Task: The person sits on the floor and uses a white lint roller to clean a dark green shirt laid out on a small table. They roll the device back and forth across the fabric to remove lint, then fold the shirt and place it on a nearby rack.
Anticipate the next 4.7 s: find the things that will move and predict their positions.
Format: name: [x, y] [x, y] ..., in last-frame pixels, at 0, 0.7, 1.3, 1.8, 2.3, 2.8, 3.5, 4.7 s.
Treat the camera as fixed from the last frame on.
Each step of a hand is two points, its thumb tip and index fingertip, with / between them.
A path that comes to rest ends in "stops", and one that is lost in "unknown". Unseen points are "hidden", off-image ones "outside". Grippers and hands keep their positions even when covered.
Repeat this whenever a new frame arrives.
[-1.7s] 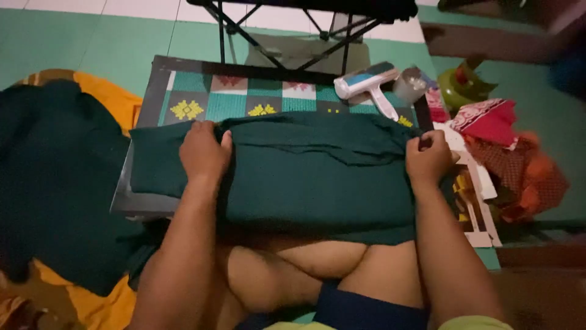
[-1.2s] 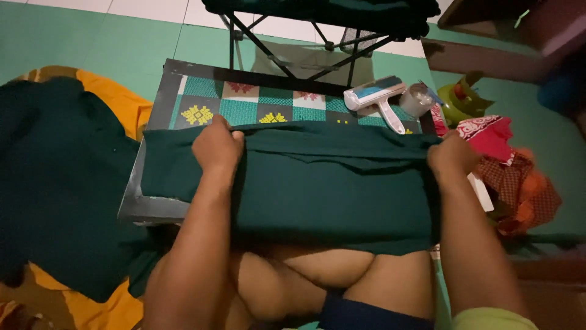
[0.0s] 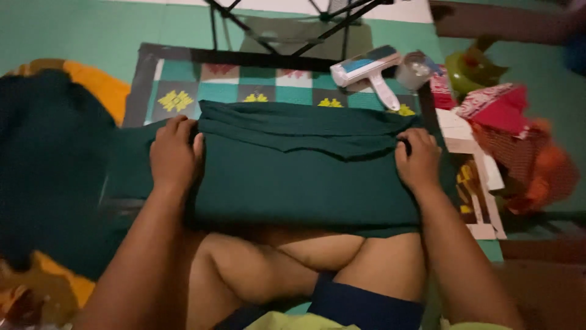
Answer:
left hand: [202, 136]/[195, 124] [205, 136]/[208, 133] [193, 115]/[197, 114] [192, 131]/[197, 122] [185, 97]/[190, 96] [289, 126]/[290, 114] [185, 75]/[179, 55] [220, 136]/[218, 117]
right hand: [400, 143]/[399, 139] [392, 130]/[389, 123] [393, 125]/[391, 125] [394, 126]/[392, 126] [395, 125]/[392, 126] [394, 123]/[392, 123] [395, 129]/[393, 125] [387, 147]/[379, 136]

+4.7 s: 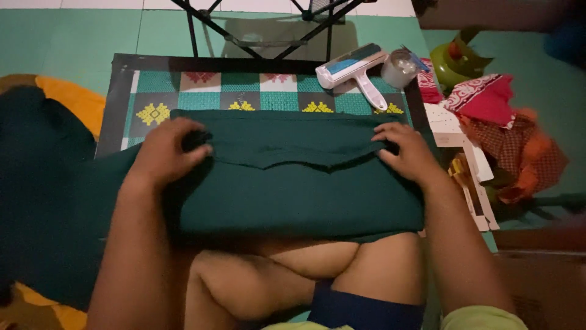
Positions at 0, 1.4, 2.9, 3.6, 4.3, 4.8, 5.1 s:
left hand: [208, 148]/[204, 128] [190, 120]/[187, 127] [185, 131]/[183, 128] [181, 129]/[180, 133] [234, 185]/[227, 153] [240, 211]/[226, 175] [215, 149]/[196, 125]
right hand: [382, 150]/[374, 139] [386, 124]/[384, 122] [381, 132]/[384, 108] [384, 129]/[390, 126] [367, 154]/[377, 132] [363, 151]/[373, 131] [356, 102]/[371, 87]

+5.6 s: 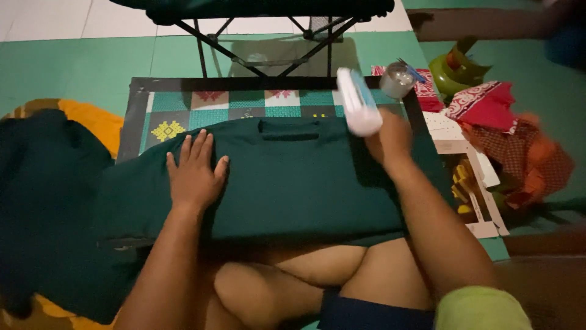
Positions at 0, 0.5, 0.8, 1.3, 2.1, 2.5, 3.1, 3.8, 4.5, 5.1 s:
dark green shirt: [288, 183] [281, 173] [279, 174] [262, 180] [285, 178] stops
white lint roller: [361, 103] [332, 119] [339, 117] [311, 124] [319, 141] [371, 146] [440, 136] [440, 144] [416, 139] [345, 151]
left hand: [225, 158]/[211, 138] [214, 135]/[198, 117] [210, 137]/[197, 119] [160, 149]/[151, 129] [294, 136]/[292, 116] [298, 137]/[290, 117] stops
right hand: [367, 124]/[370, 125] [352, 132]/[354, 129] [347, 131]/[351, 125] [322, 141]/[323, 133] [339, 123]/[333, 126] [393, 135]/[389, 132] [472, 122]/[472, 124] [463, 128]/[460, 129] [438, 127]/[438, 125] [359, 132]/[359, 131]

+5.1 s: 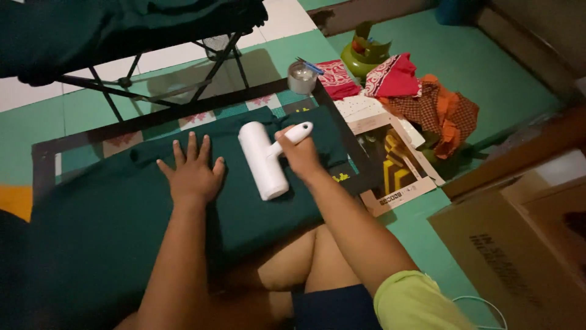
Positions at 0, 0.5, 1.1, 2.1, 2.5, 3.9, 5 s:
white lint roller: [266, 159] [338, 123] [334, 116] [248, 183] [294, 157] [281, 184] [219, 188]
left hand: [220, 160]/[206, 141] [218, 160]/[204, 141] [218, 159]/[203, 140] [204, 159]/[202, 139] [202, 159]/[201, 139] [184, 195]/[181, 177] [156, 196]/[164, 180]
right hand: [277, 136]/[278, 135] [360, 103]/[359, 105] [347, 97]/[351, 98] [260, 158]/[260, 155] [309, 136]/[307, 135] [295, 160]/[297, 158] [236, 162]/[238, 160]

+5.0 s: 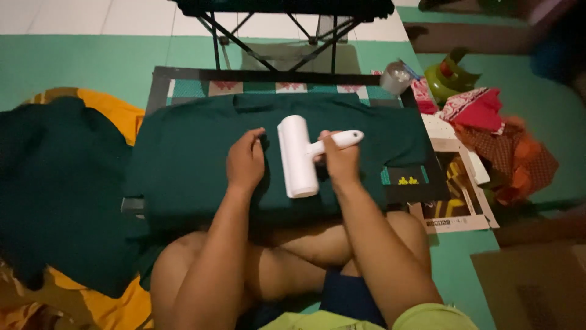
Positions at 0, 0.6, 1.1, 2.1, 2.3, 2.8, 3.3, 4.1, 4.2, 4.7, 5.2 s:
white lint roller: [301, 155] [345, 138] [354, 107] [405, 131] [405, 122] [331, 160] [323, 162] [323, 171] [338, 168] [318, 156] [372, 148]
left hand: [255, 142]/[264, 131] [276, 152]/[269, 135] stops
right hand: [325, 136]/[325, 136] [364, 120]/[366, 121] [376, 88]/[386, 94] [433, 113]/[437, 118] [439, 108]/[442, 113] [349, 138]/[348, 140] [348, 142]/[346, 141] [343, 150]/[341, 152] [358, 147]/[357, 148] [339, 136]/[337, 139] [395, 129]/[394, 131]

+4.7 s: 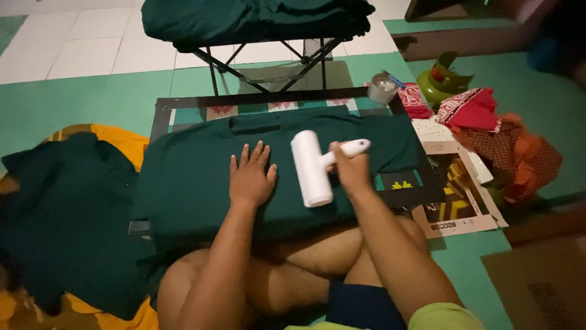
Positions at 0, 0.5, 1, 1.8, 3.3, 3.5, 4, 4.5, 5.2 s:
white lint roller: [316, 167] [369, 156] [321, 138] [355, 154] [314, 169] [313, 168] [331, 167] [329, 166] [362, 170]
right hand: [334, 146]/[333, 149] [390, 135]/[389, 138] [335, 117]/[336, 123] [373, 135]/[374, 137] [334, 150]/[333, 150] [333, 150]/[333, 151] [352, 151]/[349, 149] [357, 150]/[354, 149] [382, 154]/[383, 156]

